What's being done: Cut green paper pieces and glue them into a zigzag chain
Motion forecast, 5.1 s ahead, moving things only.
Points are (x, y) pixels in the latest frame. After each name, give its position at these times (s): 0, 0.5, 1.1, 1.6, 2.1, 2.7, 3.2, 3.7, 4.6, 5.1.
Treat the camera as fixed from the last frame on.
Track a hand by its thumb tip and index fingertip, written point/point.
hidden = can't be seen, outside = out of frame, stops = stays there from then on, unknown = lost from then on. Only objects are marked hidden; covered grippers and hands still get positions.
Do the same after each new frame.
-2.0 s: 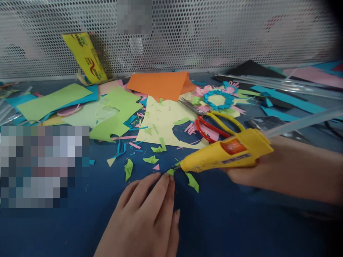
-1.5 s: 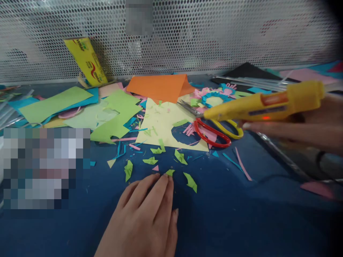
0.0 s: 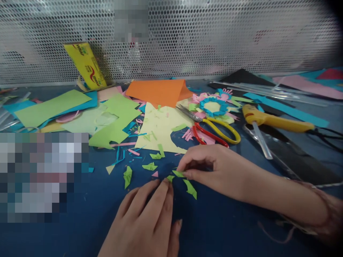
yellow hot glue gun: (266, 119) (266, 119) (266, 119) (266, 119) (266, 119) (266, 119) (266, 119) (266, 119) (268, 118) (259, 117)
green folded paper chain: (169, 178) (170, 178) (170, 177) (176, 175) (173, 179) hidden hidden (171, 179) (166, 198) (166, 198)
left hand: (168, 216)/(175, 188) (169, 216)/(175, 188) (174, 213)/(177, 183) (177, 207)/(179, 183) (176, 206)/(182, 178) (173, 207)/(179, 177) (174, 203)/(177, 179) (171, 225)/(174, 188) (140, 213)/(139, 213) (124, 215)/(117, 234)
right hand: (185, 170)/(180, 174) (182, 171)/(172, 177) (185, 170)/(174, 175) (199, 179)/(185, 180) (200, 202)/(202, 202) (199, 197)/(193, 195) (198, 194)/(197, 193) (195, 207)/(193, 199) (268, 113)/(275, 114) (261, 122)/(270, 128)

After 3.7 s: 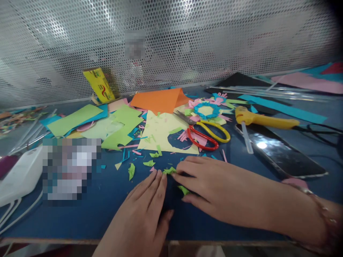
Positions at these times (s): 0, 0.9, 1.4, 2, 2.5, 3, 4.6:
yellow hot glue gun: (256, 119) (258, 118) (252, 117) (223, 142) (209, 146) (208, 145) (260, 123)
green folded paper chain: (166, 172) (160, 184) (160, 184) hidden hidden hidden (166, 173)
left hand: (165, 207)/(168, 179) (139, 192)/(139, 194) (127, 188)/(124, 204) (180, 216)/(177, 175) (181, 220)/(179, 177) (181, 219)/(178, 177) (173, 209)/(170, 179)
right hand: (184, 193)/(184, 189) (251, 114)/(259, 114) (251, 122)/(260, 127) (216, 140)/(208, 136) (204, 158)/(199, 157) (207, 157)/(201, 157) (242, 126)/(232, 116)

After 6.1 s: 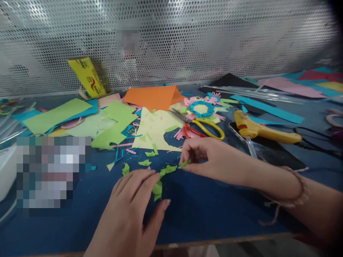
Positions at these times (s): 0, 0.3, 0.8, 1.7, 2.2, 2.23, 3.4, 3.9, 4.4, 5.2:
green folded paper chain: (158, 186) (160, 181) (162, 173) (161, 174) (162, 174) (162, 174) (162, 173) (163, 172) stops
small folded green paper piece: (170, 169) (172, 168) (171, 170) (168, 169) (166, 169) (166, 169) (171, 160) (167, 166) (169, 167) (170, 168)
small folded green paper piece: (185, 164) (179, 163) (193, 173) stops
left hand: (160, 198)/(160, 175) (180, 215)/(176, 179) (177, 208)/(169, 181) (175, 209)/(169, 184) (176, 209)/(170, 187) (176, 209)/(170, 188) (178, 212)/(169, 182) (178, 217)/(169, 182) (178, 216)/(169, 178) (176, 208)/(169, 174)
right hand: (186, 166)/(186, 163) (186, 166)/(184, 167) (179, 168)/(178, 171) (172, 175)/(177, 178) (168, 167)/(174, 175) (168, 166)/(175, 175) (172, 160)/(170, 157) (170, 165)/(170, 164) (174, 166)/(172, 167) (183, 167)/(167, 165)

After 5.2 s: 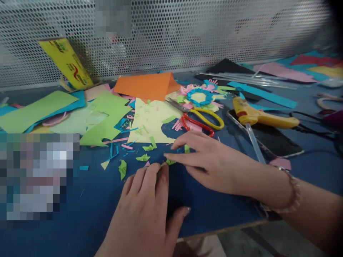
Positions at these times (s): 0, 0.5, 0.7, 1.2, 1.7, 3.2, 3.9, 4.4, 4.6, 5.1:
green folded paper chain: (165, 164) (163, 170) (162, 173) (160, 179) (162, 185) (159, 188) (155, 163) (160, 161) stops
small folded green paper piece: (171, 162) (175, 159) (175, 159) (172, 162) (172, 162) (164, 171) (171, 160) (172, 159) (168, 158) (166, 161)
left hand: (180, 202)/(170, 168) (179, 203)/(170, 167) (178, 201)/(170, 166) (165, 199)/(162, 168) (168, 205)/(167, 194) (156, 201)/(158, 193) (157, 166)/(160, 162) (166, 164)/(166, 166) stops
right hand: (185, 160)/(167, 158) (185, 172)/(168, 164) (188, 174)/(169, 165) (212, 118)/(207, 109) (223, 105)/(220, 112) (181, 167)/(165, 167) (176, 162)/(167, 152) (175, 165)/(172, 164) (176, 163)/(173, 163) (177, 160)/(171, 166)

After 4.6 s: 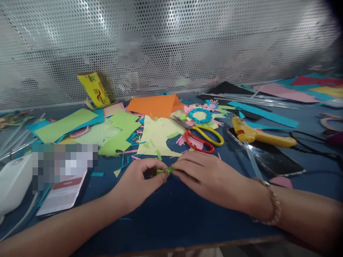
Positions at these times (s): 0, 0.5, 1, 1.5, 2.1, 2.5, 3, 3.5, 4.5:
green folded paper chain: (163, 171) (163, 173) (163, 170) (164, 172) (169, 169) (171, 169) (164, 172) (159, 172) hidden
small folded green paper piece: (171, 170) (170, 172) (175, 164) (179, 170) (176, 171) (178, 171) (180, 171) (174, 163) (171, 169)
left hand: (169, 175)/(169, 177) (167, 175)/(169, 178) (168, 173)/(167, 174) (170, 172)/(170, 178) (168, 175)/(172, 181) (169, 176)/(173, 180) (162, 171)/(165, 177) (158, 171)/(162, 165) (159, 174)/(173, 177)
right hand: (178, 174)/(176, 175) (179, 171)/(174, 177) (180, 162)/(175, 163) (175, 171)/(174, 175) (178, 171)/(177, 179) (182, 168)/(181, 176) (195, 139)/(198, 146) (182, 171)/(185, 178) (169, 167)/(173, 168)

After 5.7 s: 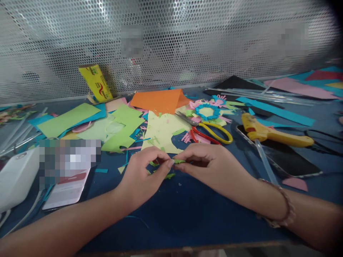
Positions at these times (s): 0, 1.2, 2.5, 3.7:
left hand: (169, 161)/(170, 167) (169, 160)/(171, 164) (162, 164)/(167, 168) (139, 146)/(144, 148)

